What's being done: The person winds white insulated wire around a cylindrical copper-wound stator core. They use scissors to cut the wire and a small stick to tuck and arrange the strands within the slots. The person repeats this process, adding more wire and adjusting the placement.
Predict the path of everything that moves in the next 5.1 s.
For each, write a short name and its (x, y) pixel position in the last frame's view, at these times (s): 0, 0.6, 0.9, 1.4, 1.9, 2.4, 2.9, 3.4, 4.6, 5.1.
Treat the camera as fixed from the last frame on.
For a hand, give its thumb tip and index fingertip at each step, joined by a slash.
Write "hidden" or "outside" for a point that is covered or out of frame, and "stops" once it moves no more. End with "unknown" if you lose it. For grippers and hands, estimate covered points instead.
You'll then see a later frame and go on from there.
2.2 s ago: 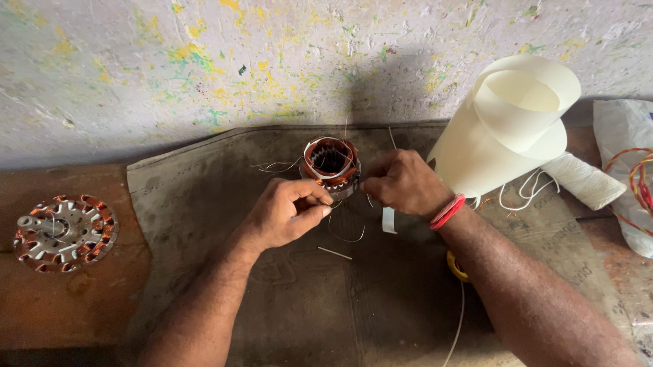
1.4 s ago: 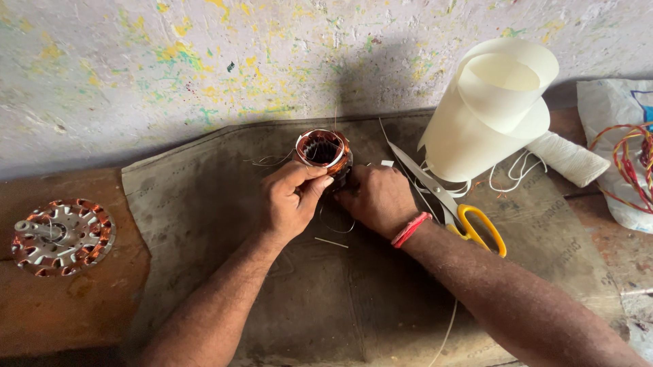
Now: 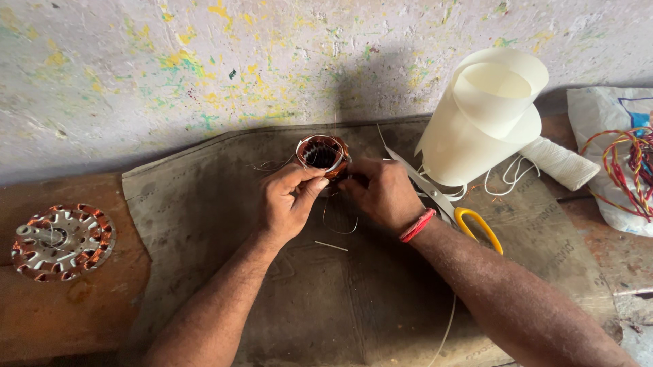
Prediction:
left hand: (325, 179)/(323, 171) (322, 178)/(320, 170) (321, 177)/(319, 171) (343, 207)/(339, 202) (318, 190)/(316, 185) (319, 190)/(317, 188) (323, 189)/(324, 181) (346, 195)/(343, 186) (362, 189)/(355, 192) (370, 256)/(367, 243)
right hand: (343, 185)/(346, 170) (358, 188)/(353, 192) (358, 187)/(349, 191) (369, 167)/(360, 172) (383, 145)/(380, 140) (344, 197)/(339, 177) (342, 189)/(339, 181) (378, 203)/(375, 199) (385, 161)/(388, 157) (384, 151)/(387, 152)

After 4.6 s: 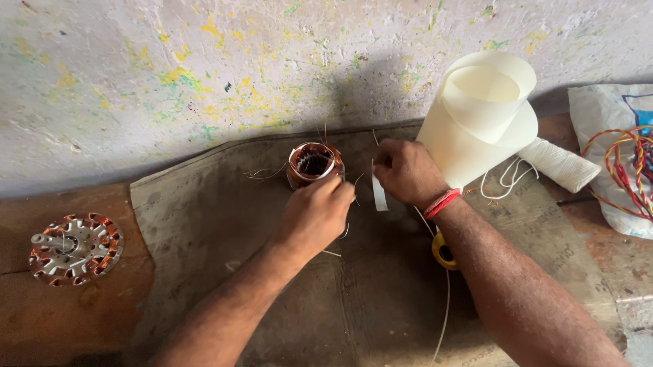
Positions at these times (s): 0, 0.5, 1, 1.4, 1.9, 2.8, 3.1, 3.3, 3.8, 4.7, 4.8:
copper-wound cylindrical stator: (314, 166) (314, 166) (314, 166) (314, 166) (314, 166) (300, 173) (287, 173) stops
short thin white sleeve stick: (332, 253) (332, 253) (332, 253) (332, 253) (332, 253) (332, 253) (332, 253) (332, 253) (332, 253) (352, 249) (351, 238)
left hand: (350, 197)/(344, 200) (354, 264)/(351, 252) (335, 196)/(343, 181) (349, 208)/(345, 199) (238, 154)/(252, 165) (228, 150)/(229, 139) (290, 211)/(290, 206) (320, 207)/(319, 200) (318, 202)/(311, 196) (322, 210)/(320, 204) (324, 210)/(320, 205)
right hand: (376, 167)/(380, 163) (375, 158)/(378, 159) (375, 160)/(379, 160) (376, 159)/(380, 161) (375, 143)/(370, 149) (341, 194)/(348, 193) (329, 215)/(334, 207) (329, 208)/(334, 202) (335, 266)/(331, 250) (370, 255)/(347, 252) (375, 239)/(363, 239)

